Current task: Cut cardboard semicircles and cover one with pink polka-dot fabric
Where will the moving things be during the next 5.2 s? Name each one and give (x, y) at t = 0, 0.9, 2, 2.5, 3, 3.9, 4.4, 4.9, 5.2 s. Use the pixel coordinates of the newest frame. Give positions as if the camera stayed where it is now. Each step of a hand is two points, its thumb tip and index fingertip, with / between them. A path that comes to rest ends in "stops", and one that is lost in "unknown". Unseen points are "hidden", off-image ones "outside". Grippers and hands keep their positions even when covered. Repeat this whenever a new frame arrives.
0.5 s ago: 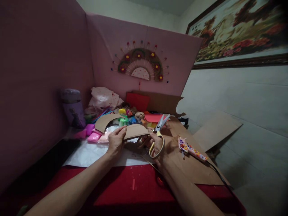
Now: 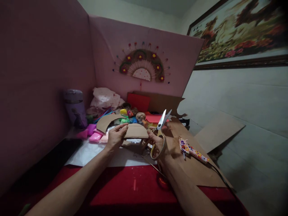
gold-handled scissors: (158, 131) hidden (145, 135) (145, 135) (144, 135) (148, 135) (149, 134) (149, 131) (136, 139)
cardboard semicircle: (136, 131) (132, 130) (125, 129) (126, 132) (126, 134) (136, 132) (134, 133) (129, 130) (115, 121)
left hand: (129, 125)/(128, 124) (131, 128)/(132, 133) (126, 126)/(124, 125) (128, 130)/(126, 129) (129, 131)/(129, 135) (140, 134)/(141, 137) (139, 133)/(141, 140) (133, 130)/(135, 132) (122, 121)/(122, 119)

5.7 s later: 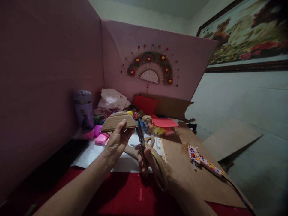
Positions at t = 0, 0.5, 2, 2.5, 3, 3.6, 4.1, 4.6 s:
gold-handled scissors: (143, 144) (141, 144) hidden hidden (141, 144) (160, 134) (161, 135) (172, 132)
cardboard semicircle: (119, 122) (117, 122) (118, 122) (119, 122) (119, 122) (137, 134) (146, 150) (145, 137)
left hand: (127, 121)/(126, 118) (126, 121)/(125, 118) (127, 122)/(126, 120) (127, 122)/(126, 119) (127, 123)/(125, 120) (144, 140)/(144, 133) (141, 162)/(144, 161) (148, 137)/(148, 134)

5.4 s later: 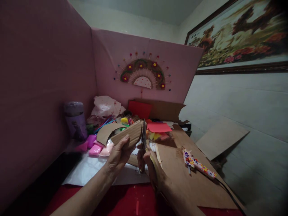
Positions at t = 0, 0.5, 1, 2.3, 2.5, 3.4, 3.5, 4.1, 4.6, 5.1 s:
gold-handled scissors: (145, 146) (146, 145) (146, 146) (152, 148) (153, 148) (144, 145) stops
cardboard semicircle: (129, 134) (130, 135) (128, 135) (120, 133) (120, 133) (126, 134) (126, 134) (127, 135) (128, 136) (129, 137)
left hand: (129, 137)/(129, 133) (130, 138)/(130, 134) (130, 138)/(128, 133) (122, 134)/(120, 131) (122, 134)/(120, 131) (126, 137)/(125, 132) (127, 137)/(126, 132) (128, 138)/(127, 134) (129, 140)/(129, 136) (130, 141)/(130, 137)

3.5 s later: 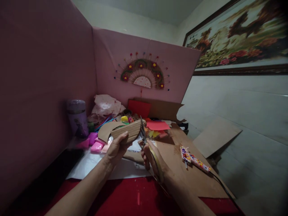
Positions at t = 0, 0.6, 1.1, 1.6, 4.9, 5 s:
gold-handled scissors: (145, 140) (145, 140) (145, 141) (146, 142) (151, 144) (152, 143)
cardboard semicircle: (128, 131) (128, 132) (130, 133) (130, 134) (133, 140) (134, 141)
left hand: (128, 134)/(127, 129) (130, 135)/(128, 131) (131, 137)/(130, 133) (131, 137)/(131, 134) (133, 140)/(133, 135) (132, 141)/(133, 136)

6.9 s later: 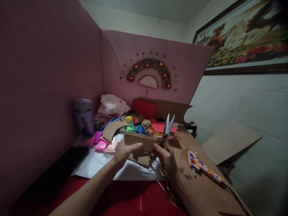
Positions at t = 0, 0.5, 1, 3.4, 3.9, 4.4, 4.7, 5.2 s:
gold-handled scissors: (165, 137) (171, 137) hidden (180, 140) (179, 140) (182, 138) (184, 137) (173, 135)
cardboard semicircle: (141, 145) (141, 143) (142, 144) (155, 132) (152, 134) (154, 133) (155, 132) (146, 143)
cardboard semicircle: (142, 136) (143, 137) hidden (141, 146) (139, 151) stops
cardboard arch: (112, 127) (112, 127) (112, 127) (112, 127) (115, 126) (121, 119) (130, 123) (133, 132)
left hand: (142, 144)/(142, 143) (141, 146)/(142, 140) (141, 147)/(141, 143) (135, 141)/(132, 137) (120, 128)/(114, 126) (120, 128)/(113, 115) (131, 134)/(123, 121) (131, 134)/(129, 131)

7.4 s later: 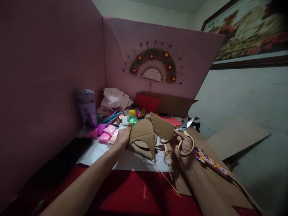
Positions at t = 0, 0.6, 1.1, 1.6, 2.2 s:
gold-handled scissors: (184, 130) (183, 129) (176, 129) (175, 128) hidden
cardboard semicircle: (162, 127) (158, 132) (150, 137) (149, 138) hidden
left hand: (134, 124)/(134, 134) (135, 125)/(133, 132) (139, 127)/(141, 130) (145, 133)/(142, 132) (138, 127)/(140, 126)
right hand: (174, 129)/(177, 127) (173, 130)/(177, 127) (164, 133)/(168, 129) (165, 132)/(167, 129) unknown

